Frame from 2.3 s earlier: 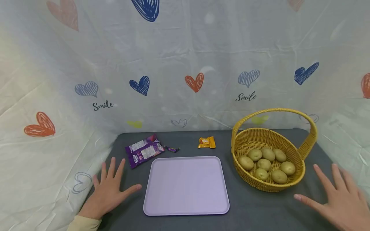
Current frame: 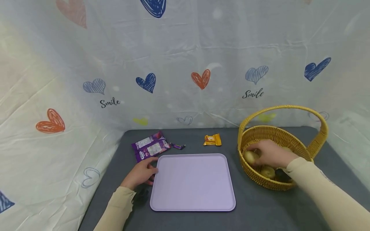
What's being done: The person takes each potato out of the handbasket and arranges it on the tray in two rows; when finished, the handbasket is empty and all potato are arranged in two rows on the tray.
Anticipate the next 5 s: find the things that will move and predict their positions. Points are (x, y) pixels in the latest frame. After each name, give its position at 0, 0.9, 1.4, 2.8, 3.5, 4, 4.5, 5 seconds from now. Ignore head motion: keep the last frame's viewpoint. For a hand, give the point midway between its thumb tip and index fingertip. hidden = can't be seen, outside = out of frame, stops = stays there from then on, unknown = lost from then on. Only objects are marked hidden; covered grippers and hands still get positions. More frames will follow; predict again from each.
yellow potato: (251, 157) (218, 160) (181, 162) (169, 165) stops
right hand: (248, 158) (216, 161) (179, 164) (166, 165) (167, 165) (171, 164) (211, 164) (257, 151)

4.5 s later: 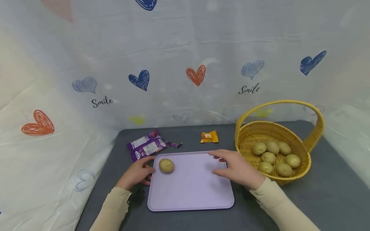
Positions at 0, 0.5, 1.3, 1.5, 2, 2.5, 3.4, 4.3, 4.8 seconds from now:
yellow potato: (259, 149) (259, 149) (259, 149) (259, 148) (254, 146) (228, 155) (185, 161) (184, 164) (184, 165)
right hand: (209, 162) (254, 147) (255, 148) (255, 149) (250, 147) (225, 155) (181, 163) (180, 165) (181, 166)

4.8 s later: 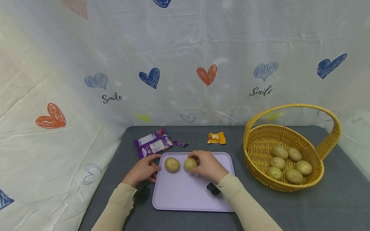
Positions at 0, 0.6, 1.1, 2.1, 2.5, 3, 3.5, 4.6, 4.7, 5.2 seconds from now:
yellow potato: (279, 152) (279, 152) (279, 152) (279, 152) (279, 152) (279, 152) (280, 152) (279, 146) (275, 146) (244, 155)
right hand: (187, 165) (185, 165) (186, 165) (189, 161) (223, 161) (273, 146) (277, 147) (275, 145) (272, 146) (242, 156)

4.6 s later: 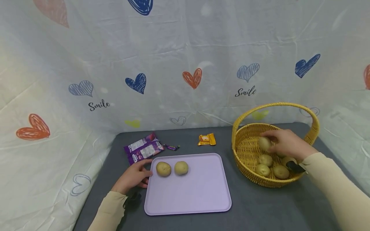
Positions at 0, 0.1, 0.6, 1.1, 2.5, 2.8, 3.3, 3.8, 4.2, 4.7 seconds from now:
yellow potato: (265, 144) (261, 144) (232, 154) (204, 162) (198, 165) stops
right hand: (261, 143) (258, 144) (230, 155) (202, 162) (194, 165) stops

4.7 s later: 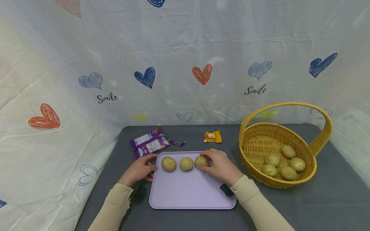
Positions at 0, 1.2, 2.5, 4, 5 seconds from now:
yellow potato: (288, 173) (288, 173) (288, 173) (289, 172) (277, 159)
right hand: (199, 162) (199, 161) (202, 161) (280, 170) (269, 159)

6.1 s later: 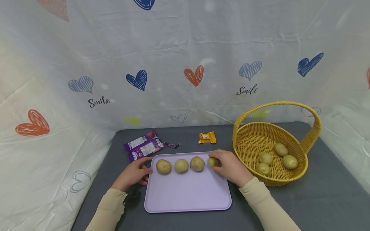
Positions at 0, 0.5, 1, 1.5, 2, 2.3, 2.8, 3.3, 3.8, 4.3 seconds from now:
right hand: (210, 162) (210, 163) (209, 163) (209, 163) (209, 163) (210, 162) (244, 160) (284, 160) stops

